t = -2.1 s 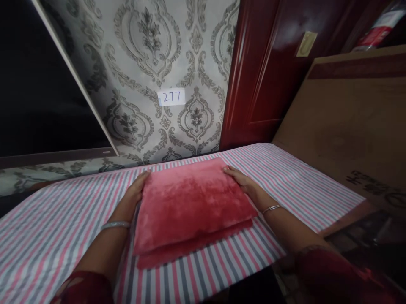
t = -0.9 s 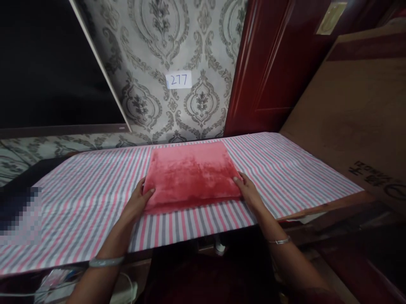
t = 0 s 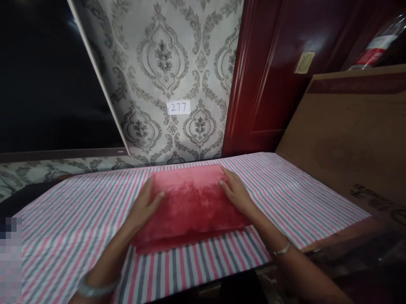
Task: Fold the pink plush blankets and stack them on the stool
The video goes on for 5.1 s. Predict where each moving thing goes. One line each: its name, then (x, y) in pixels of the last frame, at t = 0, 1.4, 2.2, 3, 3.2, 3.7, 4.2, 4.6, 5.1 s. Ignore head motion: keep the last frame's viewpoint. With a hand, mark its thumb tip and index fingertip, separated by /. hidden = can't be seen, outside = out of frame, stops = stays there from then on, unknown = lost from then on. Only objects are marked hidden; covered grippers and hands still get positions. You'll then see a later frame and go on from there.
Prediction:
left hand: (163, 193)/(154, 177) (189, 182)/(184, 174) (171, 195)/(165, 185) (194, 224)/(193, 204) (193, 225)/(194, 206) (193, 224)/(193, 206) (152, 213)/(148, 201) (149, 212)/(143, 201) (145, 210)/(138, 202)
right hand: (220, 182)/(219, 169) (201, 178)/(203, 171) (197, 205)/(196, 189) (208, 215)/(206, 198) (207, 215)/(205, 199) (209, 215)/(206, 200) (225, 189)/(224, 178) (220, 180)/(218, 168) (219, 175)/(217, 164)

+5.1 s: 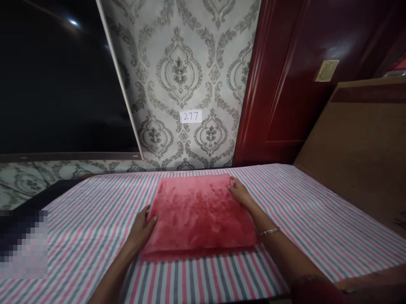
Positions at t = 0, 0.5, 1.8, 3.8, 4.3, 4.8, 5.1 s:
pink plush blanket: (197, 215) (198, 217) (199, 212) (196, 208) (197, 223) stops
left hand: (154, 213)/(148, 205) (185, 192)/(177, 182) (195, 226)/(192, 207) (150, 158)/(153, 151) (170, 180)/(166, 187) (167, 183)/(162, 184) (189, 201)/(185, 186)
right hand: (229, 184)/(228, 173) (208, 186)/(211, 179) (203, 222)/(201, 204) (246, 159)/(238, 149) (225, 178)/(224, 182) (226, 179)/(226, 177) (203, 197)/(205, 184)

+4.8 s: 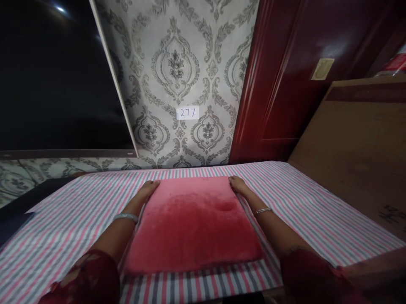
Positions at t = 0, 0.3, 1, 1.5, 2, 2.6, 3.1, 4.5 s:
left hand: (163, 181)/(158, 182) (186, 199)/(182, 184) (186, 204)/(182, 189) (188, 205)/(183, 190) (192, 243)/(193, 219) (187, 237)/(188, 215) (155, 204)/(147, 196) (164, 187)/(163, 187)
right hand: (222, 177)/(223, 174) (200, 195)/(202, 181) (200, 199)/(202, 187) (201, 205)/(202, 188) (203, 240)/(199, 217) (206, 238)/(201, 216) (231, 206)/(234, 193) (221, 189)/(221, 189)

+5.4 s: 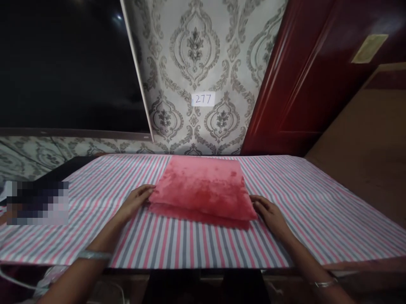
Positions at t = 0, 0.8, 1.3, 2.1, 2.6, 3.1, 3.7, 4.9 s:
left hand: (157, 191)/(156, 191) (160, 193)/(153, 200) (190, 179)/(187, 166) (193, 191)/(189, 176) (193, 189)/(186, 175) (189, 199)/(184, 182) (190, 198)/(183, 181) (190, 176)/(187, 166)
right hand: (252, 203)/(247, 200) (245, 202)/(245, 195) (207, 181)/(210, 168) (205, 187)/(209, 175) (197, 176)/(194, 166) (191, 180)/(192, 170) (194, 196)/(193, 182) (211, 177)/(216, 166)

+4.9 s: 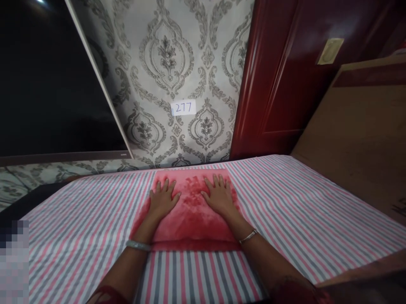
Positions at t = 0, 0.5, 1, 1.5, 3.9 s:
left hand: (178, 193)/(174, 182) (179, 193)/(174, 181) (182, 218)/(178, 198) (183, 218)/(179, 199) (147, 210)/(145, 202)
right hand: (202, 191)/(206, 178) (203, 191)/(206, 179) (197, 219)/(197, 200) (199, 219)/(198, 200) (240, 215)/(235, 200)

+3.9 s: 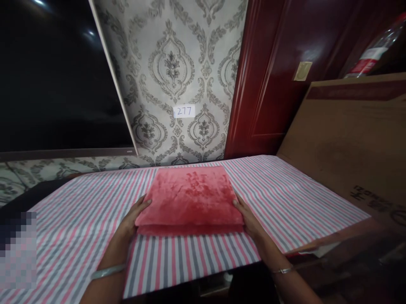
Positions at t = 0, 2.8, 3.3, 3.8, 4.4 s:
pink plush blanket: (190, 199) (199, 199) (198, 202) (198, 203) (195, 200)
left hand: (152, 199)/(149, 194) (151, 206)/(153, 198) (151, 209)/(152, 196) (151, 208)/(151, 194) (154, 201)/(152, 194)

